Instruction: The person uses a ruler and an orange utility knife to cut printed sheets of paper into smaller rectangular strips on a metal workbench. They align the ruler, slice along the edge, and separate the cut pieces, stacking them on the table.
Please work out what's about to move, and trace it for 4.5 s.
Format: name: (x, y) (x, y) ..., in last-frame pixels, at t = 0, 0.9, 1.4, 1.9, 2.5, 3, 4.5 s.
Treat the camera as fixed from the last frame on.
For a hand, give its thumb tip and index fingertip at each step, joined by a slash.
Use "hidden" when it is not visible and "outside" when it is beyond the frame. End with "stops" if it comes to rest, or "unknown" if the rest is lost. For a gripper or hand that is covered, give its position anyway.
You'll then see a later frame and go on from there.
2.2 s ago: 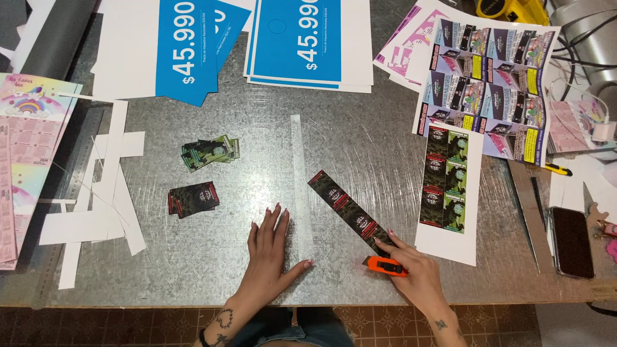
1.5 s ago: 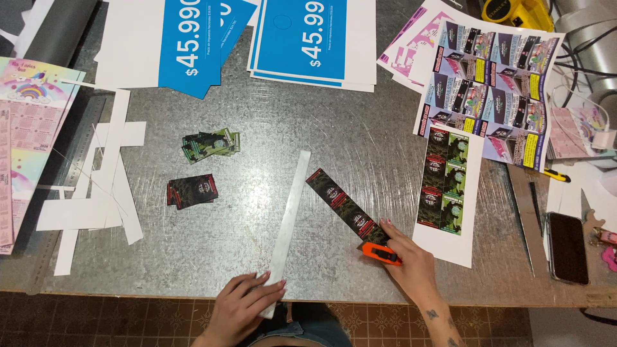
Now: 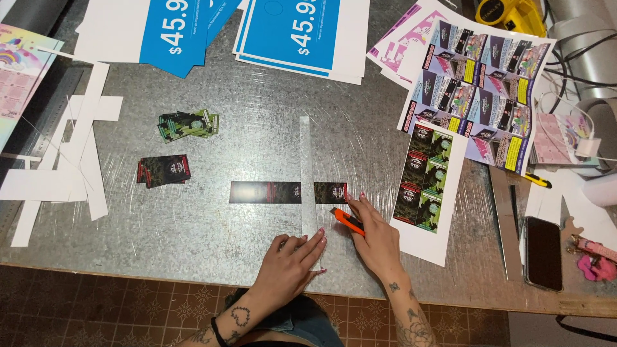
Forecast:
orange utility knife: (349, 222) (313, 289) (311, 289) (310, 290) (311, 290) (310, 291) (351, 258)
left hand: (320, 269)/(325, 241) (302, 209)/(304, 171) (302, 210)/(306, 171) (302, 209)/(306, 171) (302, 209)/(306, 171) (301, 208)/(306, 172) (305, 197)/(304, 173)
right hand: (359, 233)/(351, 201) (301, 281)/(288, 252) (297, 283)/(287, 250) (297, 283)/(287, 250) (297, 282)/(287, 250) (295, 284)/(287, 250) (334, 257)/(336, 274)

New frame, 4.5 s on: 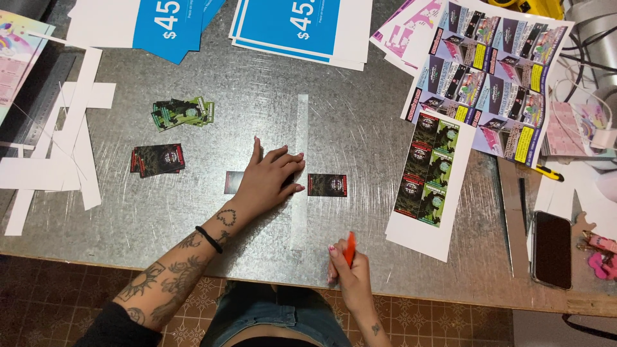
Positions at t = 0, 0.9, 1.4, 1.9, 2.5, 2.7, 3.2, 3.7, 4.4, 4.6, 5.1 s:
orange utility knife: (350, 252) (316, 191) (314, 204) (323, 199) (315, 195) (314, 208) (385, 257) (412, 246) (402, 253) (344, 259) (269, 274)
black and red printed strip: (286, 184) (265, 182) (265, 182) (265, 182) (265, 182) (265, 182) (265, 182) (265, 182) (265, 182) (265, 182) (255, 183)
black and red printed card: hidden hidden hidden hidden hidden (325, 184) (341, 191) (355, 236) (298, 228) (166, 160) (154, 160)
left hand: (304, 188)/(303, 163) (306, 193)/(308, 134) (308, 193)/(308, 134) (307, 193)/(307, 134) (308, 192)/(308, 134) (309, 192)/(308, 134) (348, 227)/(341, 178) (354, 302)/(360, 224) (284, 226)/(304, 218) (152, 174)/(163, 144) (239, 215)/(244, 184)
right hand: (332, 250)/(334, 268) (321, 211)/(322, 186) (317, 225)/(321, 198) (327, 219)/(330, 192) (319, 213)/(320, 186) (320, 228)/(320, 203) (385, 278)/(400, 250) (405, 263)/(429, 236) (384, 257)/(394, 261) (330, 261)/(337, 270) (275, 263)/(280, 269)

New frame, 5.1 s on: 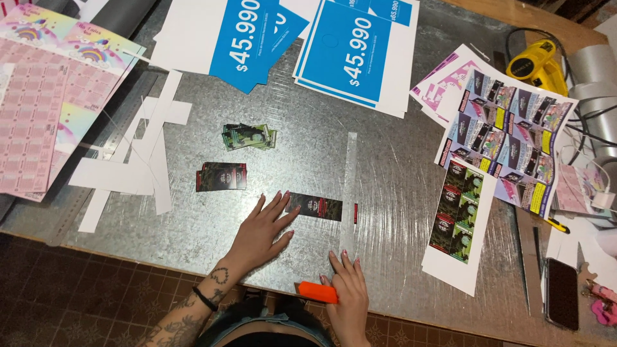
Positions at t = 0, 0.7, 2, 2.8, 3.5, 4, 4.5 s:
orange utility knife: (316, 291) (336, 274) (331, 281) (327, 279) (326, 285) stops
black and red printed strip: (321, 207) (345, 203) (357, 205) (355, 204) stops
left hand: (293, 233)/(300, 206) (332, 225)/(335, 196) (347, 226)/(351, 200) (334, 208)/(344, 183) (349, 223)/(359, 196) (339, 208)/(344, 183) (338, 210)/(346, 188)
right hand: (323, 281)/(326, 288) (351, 278)/(348, 278) (335, 272)/(339, 279) (335, 271)/(337, 280) (335, 273)/(338, 284) (326, 275)/(338, 285) (325, 273)/(338, 283)

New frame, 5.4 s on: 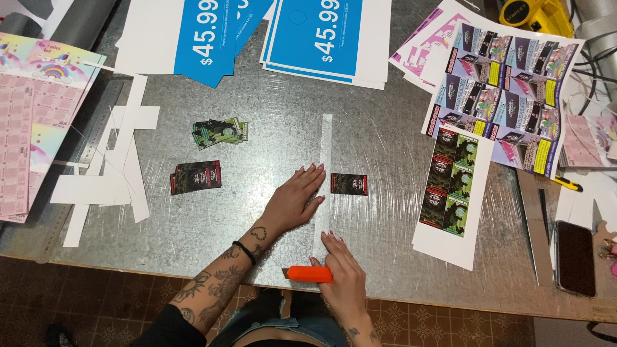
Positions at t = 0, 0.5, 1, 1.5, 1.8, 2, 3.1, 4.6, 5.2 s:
orange utility knife: (308, 274) (308, 274) (309, 273) (308, 271) (307, 272) (308, 271) (340, 189) (336, 188) (334, 215)
black and red printed strip: (335, 183) (335, 183) (335, 184) (335, 184) (319, 186) stops
left hand: (324, 198)/(326, 172) (323, 198)/(327, 172) (323, 197)/(327, 171) (323, 197)/(327, 171) (326, 188)/(325, 177) (328, 186)/(327, 174) (328, 194)/(331, 137) stops
right hand: (311, 262)/(324, 270) (311, 262)/(324, 269) (311, 262)/(324, 269) (311, 261)/(323, 269) (314, 261)/(324, 269) (311, 260)/(323, 268) (341, 207)/(343, 186) (336, 204)/(335, 184) (336, 236)/(339, 209)

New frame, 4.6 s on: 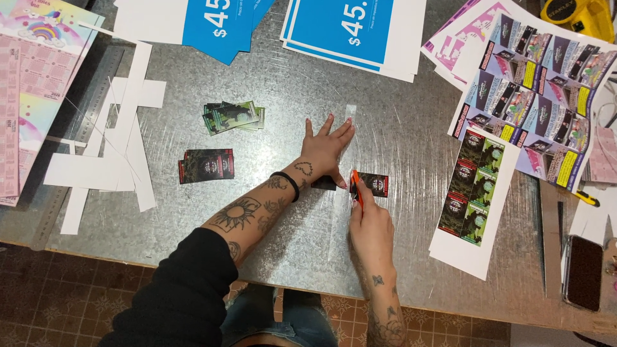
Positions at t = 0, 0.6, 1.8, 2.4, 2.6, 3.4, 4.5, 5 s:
orange utility knife: (359, 190) (353, 217) (358, 224) (422, 234) (427, 238) (493, 261) (438, 306) (446, 267)
black and red printed strip: (328, 183) (328, 183) (328, 183) (306, 280) (310, 249) (376, 298) (350, 247) (259, 188)
black and red printed card: hidden (369, 184) (369, 184) (369, 184) (369, 184) (359, 259) (365, 287) (262, 193)
left hand: (345, 191)/(353, 129) (343, 191)/(352, 129) (343, 190)/(351, 127) (307, 302)/(317, 260) (284, 256)/(320, 237) (365, 293)/(388, 284) (341, 212)/(380, 246) (268, 205)/(262, 175)
right hand: (358, 207)/(357, 185) (355, 240)/(358, 211) (363, 243)/(362, 218) (419, 249)/(419, 250) (425, 253)/(422, 248) (472, 259)/(484, 285) (375, 291)/(400, 312) (428, 257)/(422, 251)

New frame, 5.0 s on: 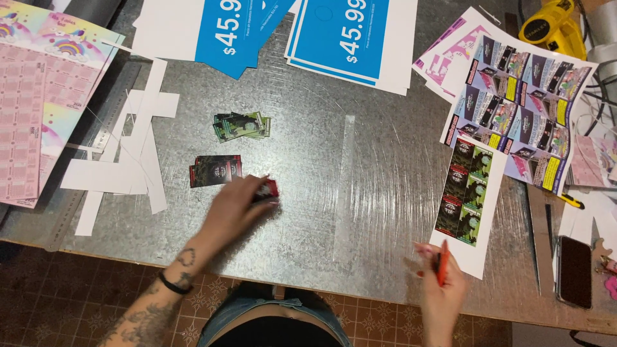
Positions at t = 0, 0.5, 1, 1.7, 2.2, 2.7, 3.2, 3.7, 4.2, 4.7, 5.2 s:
metal ruler: (345, 188) (345, 188) (345, 188) (345, 188) (345, 188) (345, 188) (345, 188) (346, 196) (348, 206) (416, 231) (464, 239)
orange utility knife: (443, 263) (532, 257) (502, 282) (478, 306) (481, 305) (477, 295) (490, 293) (341, 293) (344, 311) outside hidden
black and red printed strip: (264, 191) (217, 170) stops
white sheet with green and black card prints: (468, 203) (468, 203) (468, 203) (468, 202) (469, 195) (466, 194) (479, 177) (307, 106) (279, 156) (306, 170) (345, 184)
left hand: (274, 206)/(268, 179) (288, 207)/(270, 166) (404, 260)/(419, 224) (445, 266)/(463, 229) (451, 247)/(464, 215) (446, 253)/(453, 211) (437, 204)/(477, 190) (313, 186)/(317, 180) (260, 202)/(241, 175) (288, 203)/(294, 178) (360, 246)/(367, 203)
right hand: (425, 254)/(419, 249) (501, 261)/(509, 249) (507, 294)/(503, 280) (477, 316)/(485, 300) (480, 314)/(486, 298) (476, 305)/(483, 291) (473, 296)/(495, 291) (356, 286)/(363, 290) (348, 301)/(358, 300) (465, 339)/(457, 301) (473, 343)/(474, 328)

